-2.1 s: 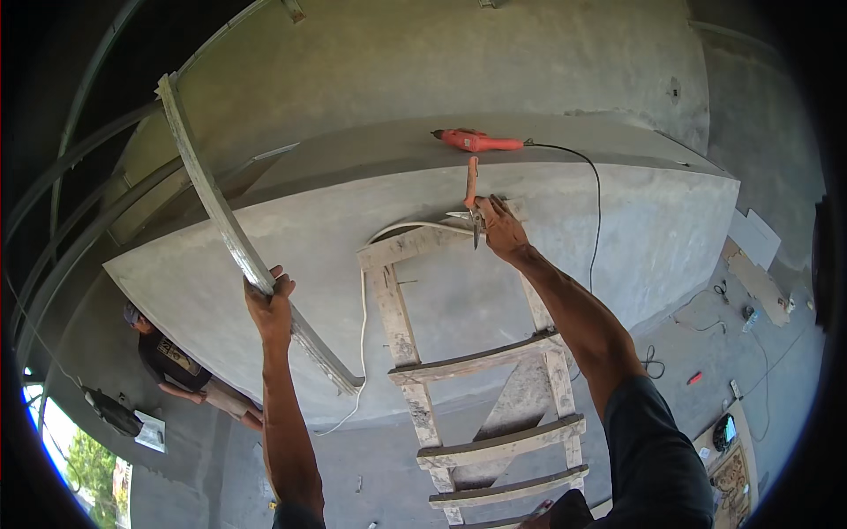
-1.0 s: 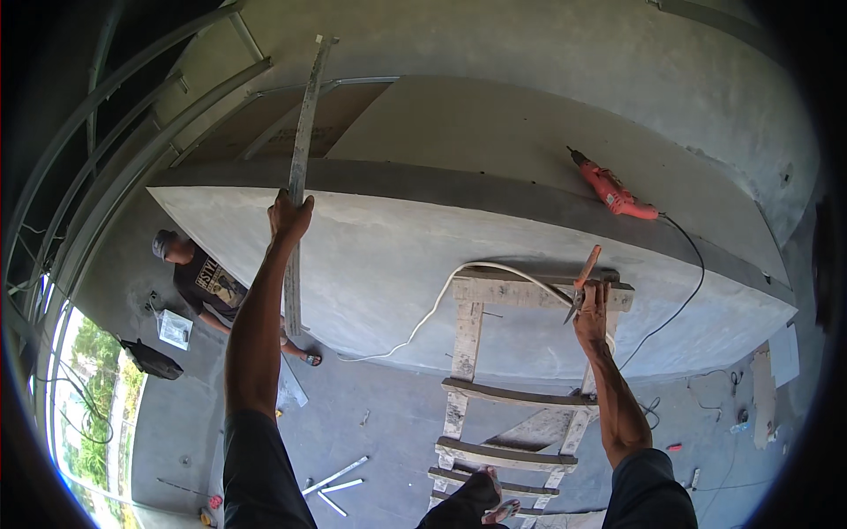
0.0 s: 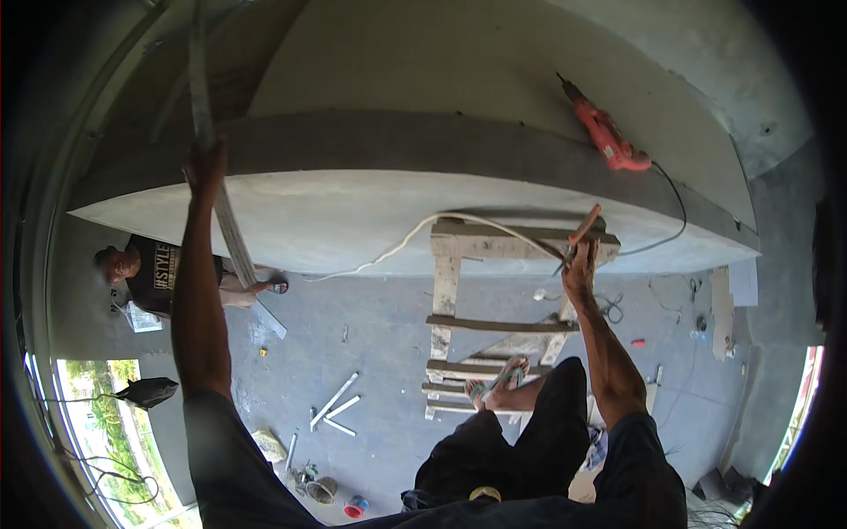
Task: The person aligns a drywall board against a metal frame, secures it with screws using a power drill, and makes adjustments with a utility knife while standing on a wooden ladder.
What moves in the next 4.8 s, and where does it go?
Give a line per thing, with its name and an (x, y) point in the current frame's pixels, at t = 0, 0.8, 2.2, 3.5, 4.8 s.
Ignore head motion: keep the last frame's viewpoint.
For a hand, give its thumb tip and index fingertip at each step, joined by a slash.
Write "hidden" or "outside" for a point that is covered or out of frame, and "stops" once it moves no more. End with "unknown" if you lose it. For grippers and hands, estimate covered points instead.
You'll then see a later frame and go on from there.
long silver metal stud: (204, 130) (226, 124) (235, 114) (273, 48) (281, 50)
orange-handled tin snips: (574, 242) (582, 256) (485, 118) (488, 133) (493, 138)
left hand: (227, 137)/(204, 145) (240, 130)/(215, 137) (245, 161)/(228, 162) (270, 67)/(257, 76) (286, 57)/(269, 55)
right hand: (571, 260)/(574, 235) (573, 257)/(582, 237) (491, 129)/(491, 113) (492, 141)/(493, 130) (496, 149)/(494, 132)

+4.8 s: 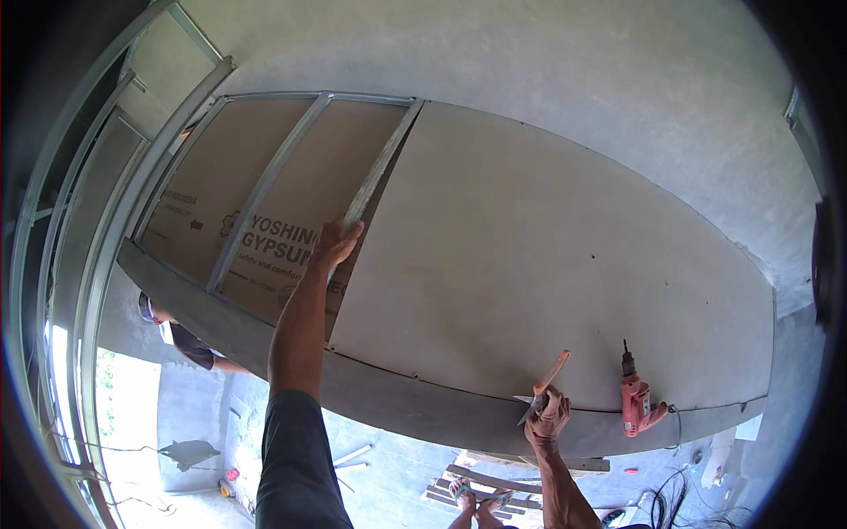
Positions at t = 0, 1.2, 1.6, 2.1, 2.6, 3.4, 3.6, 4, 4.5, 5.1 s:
long silver metal stud: (357, 208) (349, 237) (342, 229) (336, 224) (331, 229) (351, 228) (350, 234) (349, 240) (361, 229) (361, 229)
left hand: (362, 224)/(343, 206) (346, 253)/(329, 246) (339, 247)/(325, 233) (336, 244)/(324, 230) (330, 245)/(318, 233) (342, 250)/(330, 252) (339, 249)/(331, 255) (340, 253)/(335, 260) (343, 253)/(337, 263) (345, 256)/(340, 269)

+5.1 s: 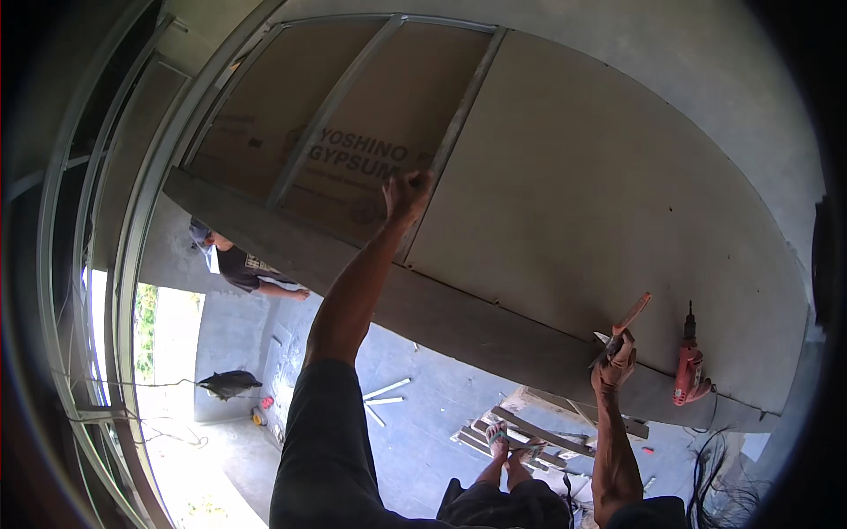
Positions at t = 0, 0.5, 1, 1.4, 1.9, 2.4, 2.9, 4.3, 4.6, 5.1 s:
left hand: (426, 172)/(418, 186) (371, 238)/(362, 221) (380, 248)/(364, 220) (391, 250)/(383, 227) (385, 254)/(384, 246) (386, 253)/(386, 244) (387, 253)/(385, 239) stops

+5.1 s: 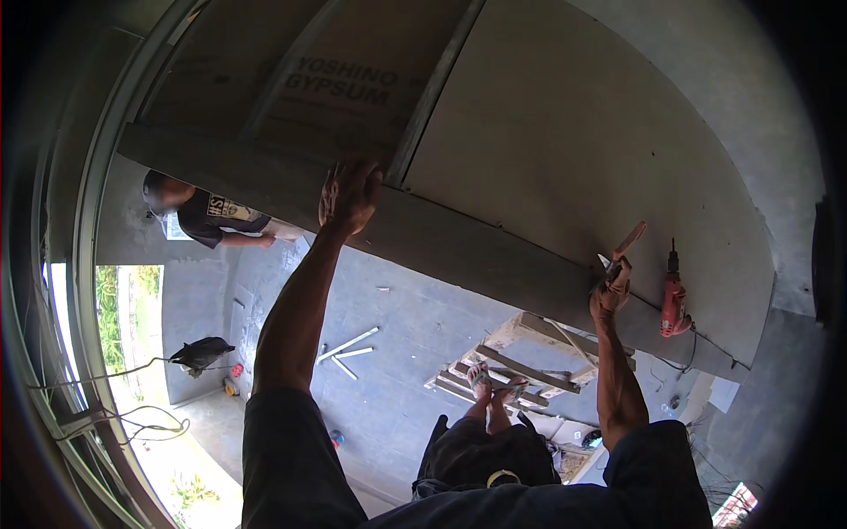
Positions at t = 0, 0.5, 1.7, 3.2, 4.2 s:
left hand: (375, 175)/(371, 163) (378, 178)/(378, 168) (384, 174)/(377, 172) (383, 177)/(369, 182) (384, 176)/(369, 181)

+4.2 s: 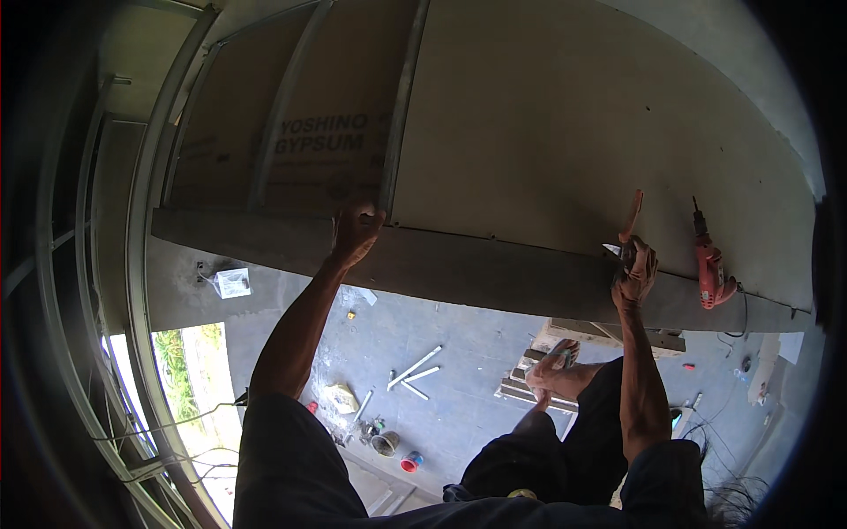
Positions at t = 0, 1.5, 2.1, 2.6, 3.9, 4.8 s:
long silver metal stud: (402, 102) (402, 102) (402, 102) (420, 99) stops
orange-handled tin snips: (626, 238) (615, 247) (685, 272) (484, 185) (357, 192) (356, 189)
left hand: (382, 214)/(370, 221) (315, 137)/(301, 135) (381, 149)/(368, 153) (423, 151)/(413, 146) (429, 156)/(419, 152) (429, 156)/(421, 150)
right hand: (628, 251)/(633, 236) (621, 256)/(624, 241) (671, 280)/(690, 262) (475, 197)/(484, 192) (352, 197)/(358, 192) (352, 193)/(357, 190)

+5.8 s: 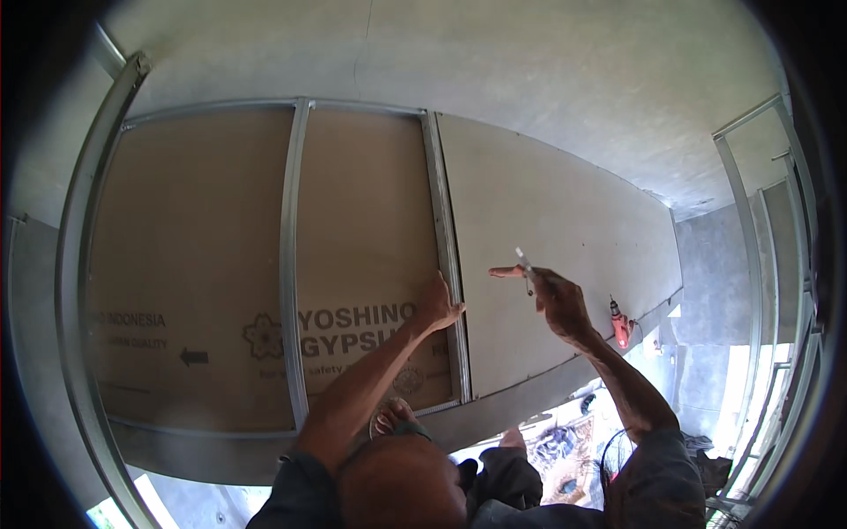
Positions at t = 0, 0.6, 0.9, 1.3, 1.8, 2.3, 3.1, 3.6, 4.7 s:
long silver metal stud: (447, 251) (444, 240) (448, 240) (447, 236) (446, 234) (441, 249) (436, 257) (442, 255) (434, 257)
orange-handled tin snips: (524, 272) (535, 220) (508, 176) (418, 137) (433, 134) (593, 276) (577, 366) (570, 365) (551, 296)
left hand: (460, 303)/(438, 272) (447, 210)/(431, 204) (446, 210)/(437, 204) (445, 214)/(431, 199) (446, 212)/(431, 201) (446, 211)/(434, 194) (435, 274)/(418, 257) (439, 276)/(422, 258) (435, 266)/(415, 253)
right hand: (532, 279)/(521, 277) (542, 221)/(519, 223) (514, 180)/(507, 170) (425, 149)/(415, 126) (431, 142)/(428, 124) (588, 286)/(594, 272) (561, 380)/(581, 363) (555, 380)/(571, 366) (537, 320)/(554, 290)

